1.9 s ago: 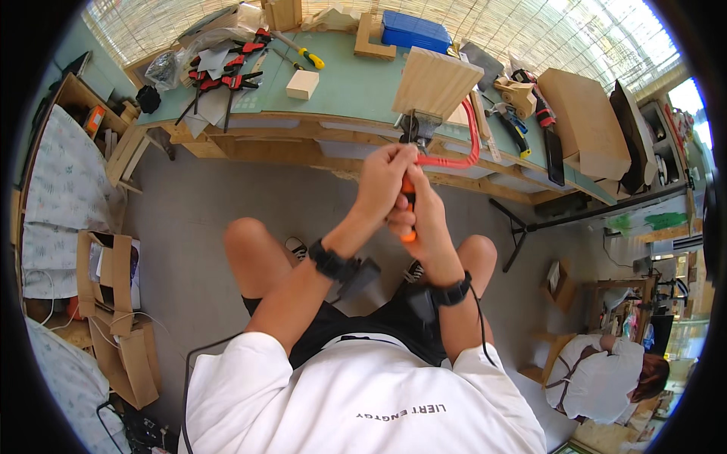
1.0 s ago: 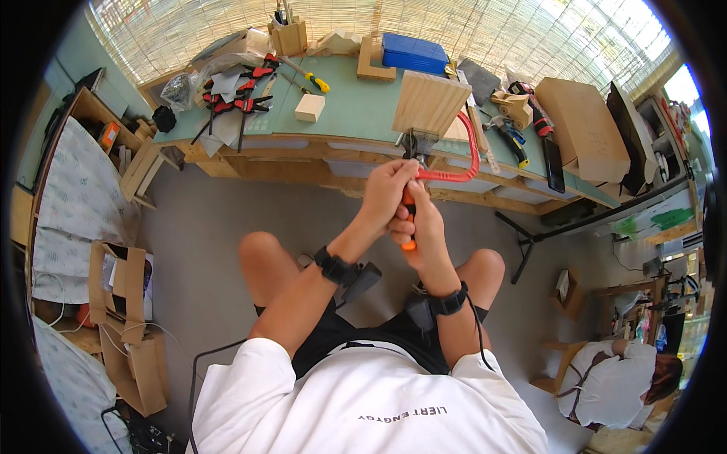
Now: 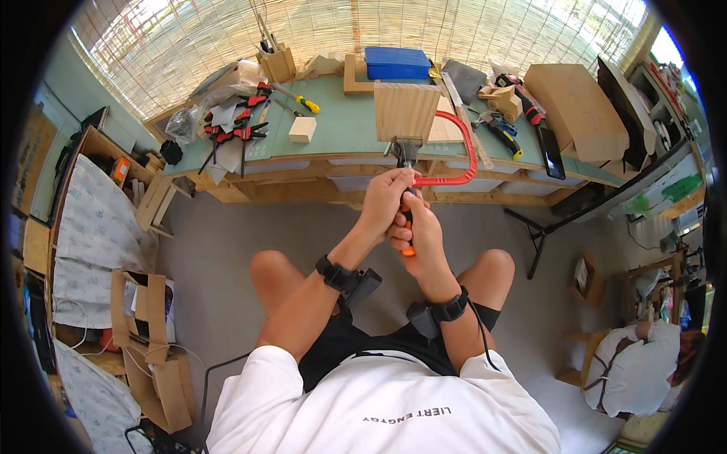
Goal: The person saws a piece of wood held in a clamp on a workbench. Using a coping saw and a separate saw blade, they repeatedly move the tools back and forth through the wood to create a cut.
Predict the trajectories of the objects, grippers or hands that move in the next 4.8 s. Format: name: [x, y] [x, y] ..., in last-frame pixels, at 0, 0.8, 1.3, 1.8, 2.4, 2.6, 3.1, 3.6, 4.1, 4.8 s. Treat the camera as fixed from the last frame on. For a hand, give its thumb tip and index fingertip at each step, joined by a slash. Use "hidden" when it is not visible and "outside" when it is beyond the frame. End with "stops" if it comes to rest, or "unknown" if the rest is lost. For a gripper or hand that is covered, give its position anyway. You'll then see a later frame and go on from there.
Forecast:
red coping saw with orange handle: [440, 182] [444, 171] [451, 167] [456, 184] [457, 182] [469, 180] [426, 130] [281, 112] stops
left hand: [407, 164]/[420, 173] [416, 163]/[425, 174] [424, 155]/[432, 167] [427, 165]/[435, 175] [425, 161]/[436, 173] [447, 160]/[454, 170] [391, 143]/[405, 153] [258, 112]/[262, 126] [268, 109]/[257, 96] [389, 119]/[388, 103]
right hand: [407, 193]/[405, 207] [419, 179]/[416, 190] [424, 178]/[421, 193] [427, 188]/[424, 202] [429, 188]/[425, 201] [446, 184]/[438, 195] [385, 168]/[384, 178] [365, 219]/[357, 210] [415, 198]/[411, 190] [418, 164]/[418, 174]

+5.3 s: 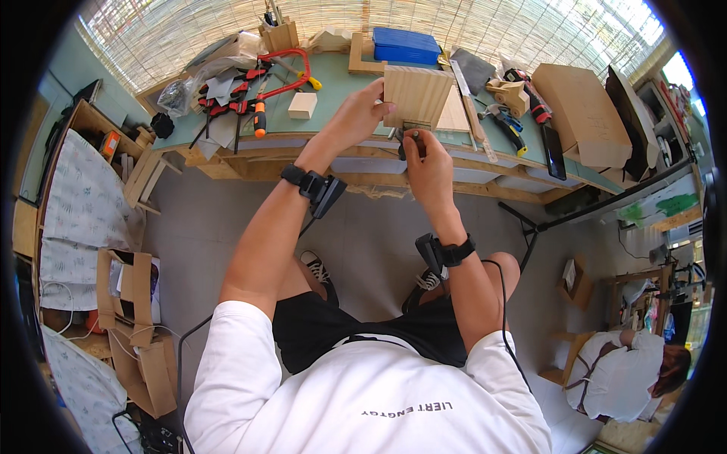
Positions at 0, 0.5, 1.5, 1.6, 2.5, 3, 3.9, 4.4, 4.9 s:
long narrow blade with wooden handle: [467, 99] [467, 99] [467, 99] [467, 99] [502, 74] [414, 122] [412, 119] [412, 123] [412, 116]
metal vise handle: [410, 135] [393, 135] [419, 161] [420, 161] [411, 157] hidden hidden hidden hidden
left hand: [391, 103]/[396, 86] [393, 105]/[396, 86] [392, 102]/[392, 87] [391, 103]/[389, 90] [390, 90]/[386, 77] [414, 40]/[405, 31] [423, 49]/[410, 31] [421, 50]/[407, 34] [420, 130]/[426, 145]
right hand: [405, 138]/[408, 138] [394, 138]/[398, 138] [431, 160]/[423, 168] [425, 158]/[416, 165] [498, 96]/[487, 91] [417, 167]/[417, 139] [413, 163]/[416, 137] [417, 172]/[408, 151] [416, 158]/[395, 166]

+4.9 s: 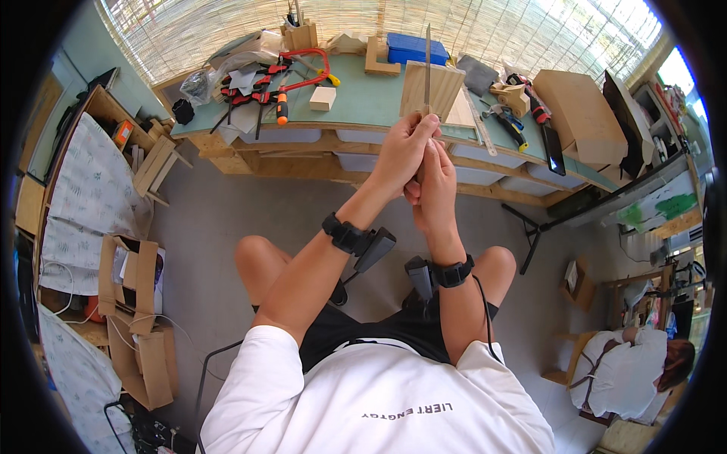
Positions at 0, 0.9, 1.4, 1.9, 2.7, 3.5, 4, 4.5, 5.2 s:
long narrow blade with wooden handle: [427, 104] [427, 100] [426, 92] [429, 93] [427, 96] [429, 97] [431, 110] [426, 119] [427, 120]
left hand: [434, 116]/[439, 131] [429, 109]/[435, 127] [431, 101]/[437, 119] [431, 102]/[438, 120] [429, 104]/[435, 125] [433, 107]/[436, 123] [434, 125]/[438, 139] [430, 135]/[435, 147] [430, 132]/[436, 146]
right hand: [430, 140]/[412, 148] [430, 136]/[417, 125] [431, 128]/[416, 119] unknown

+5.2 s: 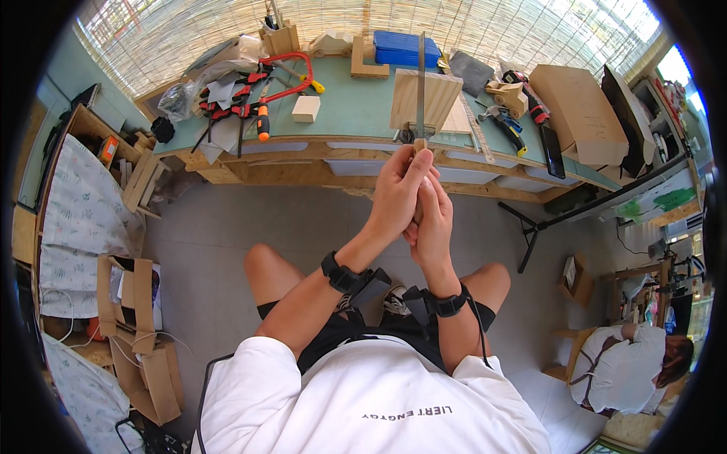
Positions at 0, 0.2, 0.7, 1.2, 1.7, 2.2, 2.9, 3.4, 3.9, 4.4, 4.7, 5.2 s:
long narrow blade with wooden handle: [420, 132] [417, 130] [422, 105] [420, 112] [419, 124] [421, 105] [421, 138] [413, 138] [421, 137] stops
left hand: [425, 151]/[431, 163] [421, 149]/[427, 164] [427, 120]/[433, 138] [428, 126]/[430, 146] [419, 137]/[427, 156] [423, 116]/[429, 139] [422, 154]/[428, 172] [416, 149]/[423, 169] unknown
right hand: [427, 179]/[405, 167] [425, 176]/[403, 163] [430, 147]/[409, 137] [428, 155]/[406, 146] [423, 166]/[405, 155] [425, 145]/[405, 141] [422, 184]/[404, 174] [418, 180]/[396, 176] [426, 181]/[409, 169] [421, 183]/[407, 165] [422, 180]/[406, 167] [427, 180]/[406, 168]

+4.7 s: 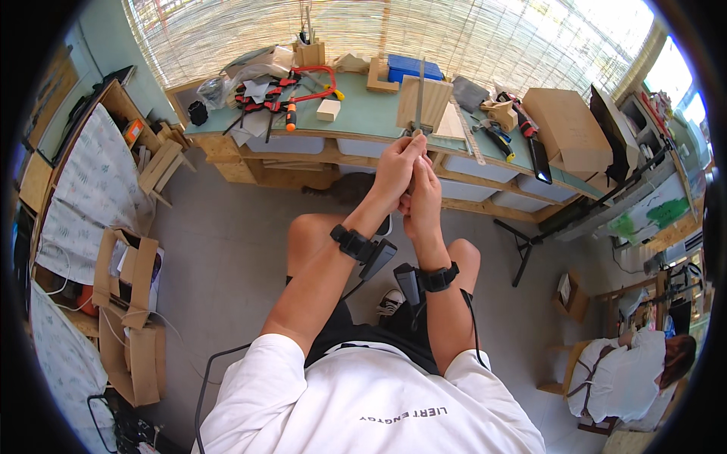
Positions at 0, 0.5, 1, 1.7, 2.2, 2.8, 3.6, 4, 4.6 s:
long narrow blade with wooden handle: [418, 125] [419, 126] [422, 125] [416, 125] [420, 101] [418, 118] [421, 93] [421, 93] [417, 121]
left hand: [419, 135]/[423, 152] [423, 136]/[426, 153] [426, 138]/[428, 155] [419, 136]/[421, 154] [423, 107]/[429, 123] [421, 127]/[426, 144] [423, 101]/[428, 116] [422, 103]/[426, 118] [415, 136]/[420, 148]
right hand: [420, 158]/[408, 150] [423, 158]/[407, 151] [426, 159]/[410, 156] [418, 158]/[404, 157] [423, 126]/[407, 126] [423, 148]/[408, 146] [421, 126]/[407, 122] [418, 131]/[407, 122] [415, 156]/[411, 144]

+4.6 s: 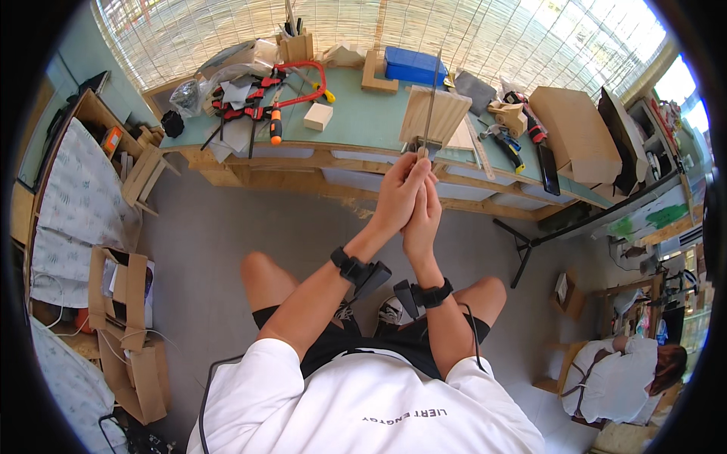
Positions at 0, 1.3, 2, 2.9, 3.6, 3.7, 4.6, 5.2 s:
long narrow blade with wooden handle: [426, 138] [433, 107] [433, 103] [431, 113] [432, 124] [436, 146] [434, 108] [435, 100]
left hand: [425, 159]/[430, 170] [434, 120]/[440, 135] [437, 116]/[441, 130] [435, 123]/[440, 141] [436, 130]/[441, 150] [437, 152]/[441, 171] [438, 113]/[443, 139] [437, 108]/[444, 135]
right hand: [424, 181]/[418, 163] [433, 145]/[415, 138] [435, 144]/[416, 139] [436, 147]/[418, 141] [438, 158]/[417, 157] [441, 183]/[420, 189] [442, 139]/[435, 141] [442, 131]/[436, 131]

